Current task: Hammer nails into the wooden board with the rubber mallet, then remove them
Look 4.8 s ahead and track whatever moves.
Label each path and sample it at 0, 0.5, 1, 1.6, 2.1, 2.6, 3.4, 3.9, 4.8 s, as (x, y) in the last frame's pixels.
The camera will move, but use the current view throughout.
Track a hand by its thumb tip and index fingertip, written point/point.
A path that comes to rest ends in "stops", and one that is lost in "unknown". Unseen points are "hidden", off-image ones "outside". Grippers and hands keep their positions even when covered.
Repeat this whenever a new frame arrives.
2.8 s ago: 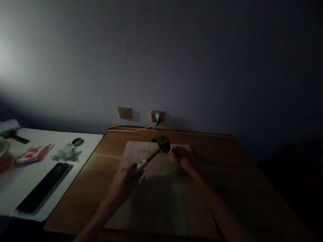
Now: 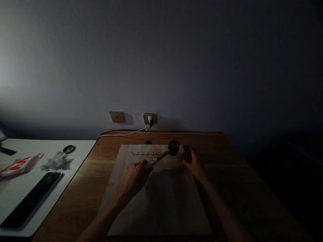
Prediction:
rubber mallet: (163, 156) (161, 176) (165, 185) stops
wooden board: (152, 186) (152, 186) (152, 186) (185, 179) (211, 170) (188, 175) (156, 183) stops
left hand: (149, 168)/(146, 170) (137, 199)/(148, 181) (130, 201)/(135, 184) (147, 193)/(150, 177) (188, 193)/(190, 176) (159, 186)/(164, 172) (137, 154)/(141, 155) (137, 145)/(136, 144) (136, 138)/(134, 145)
right hand: (182, 156)/(185, 146) (169, 191)/(169, 198) (167, 216)/(161, 200) (208, 198)/(202, 182) (248, 185)/(249, 178) unknown

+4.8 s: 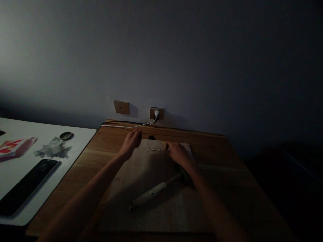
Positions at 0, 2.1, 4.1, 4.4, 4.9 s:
rubber mallet: (169, 182) (169, 182) (186, 196) (198, 185) (206, 182)
left hand: (142, 132)/(139, 139) (155, 151)/(157, 154) (173, 231)/(178, 222) (151, 196)/(156, 193) (136, 181)/(141, 178)
right hand: (165, 149)/(167, 149) (160, 149)/(156, 149) (183, 205)/(175, 199) (194, 198)/(191, 187) (223, 202)/(213, 204)

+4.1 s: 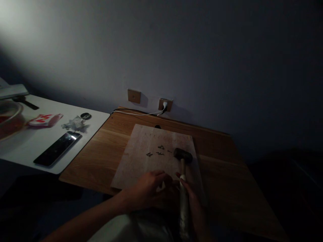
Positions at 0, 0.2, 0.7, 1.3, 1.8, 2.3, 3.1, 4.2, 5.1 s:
rubber mallet: (183, 175) (196, 167) (203, 164) (179, 158) (179, 163) (182, 162) (168, 148) (179, 142) (172, 144)
left hand: (171, 191)/(175, 187) (154, 169)/(158, 168) (142, 157)/(146, 156) (144, 155)/(145, 155) (142, 134)/(144, 136) (145, 132)/(148, 132) (143, 134)/(147, 130) (155, 143)/(157, 146) (152, 134)/(152, 135)
right hand: (180, 178)/(173, 175) (191, 172)/(189, 166) (215, 176)/(206, 182) (182, 165)/(179, 172) (183, 172)/(183, 176) (184, 172)/(181, 181) (170, 156)/(172, 165) (180, 148)/(182, 154) (173, 150)/(171, 152)

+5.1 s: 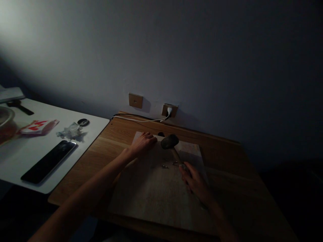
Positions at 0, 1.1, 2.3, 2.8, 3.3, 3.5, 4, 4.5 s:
rubber mallet: (179, 160) (181, 153) (185, 160) (175, 154) (174, 154) (173, 154) (190, 156) (192, 160)
left hand: (155, 143)/(155, 144) (160, 155)/(162, 150) (157, 145)/(160, 146) (155, 145)/(160, 138) (155, 145)/(160, 137) (155, 144)/(160, 136) (165, 167)/(167, 163) (162, 143)/(165, 143)
right hand: (179, 166)/(177, 166) (180, 159)/(179, 161) (186, 166)/(183, 168) (175, 159)/(174, 158) (175, 159)/(173, 158) (174, 160)/(172, 158) (190, 162)/(187, 165) (193, 166)/(189, 166)

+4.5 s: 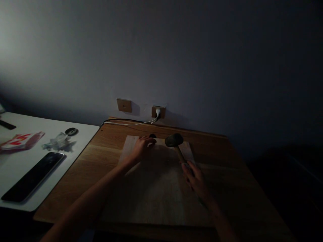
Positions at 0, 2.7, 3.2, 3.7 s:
left hand: (153, 145)/(156, 144) (160, 149)/(163, 149) (156, 147)/(160, 147) (156, 148)/(160, 137)

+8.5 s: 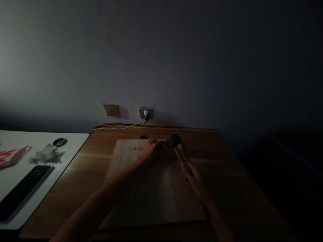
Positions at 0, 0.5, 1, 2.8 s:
left hand: (160, 147)/(164, 145) (157, 150)/(159, 143) (147, 184)/(151, 185) (169, 151)/(169, 137)

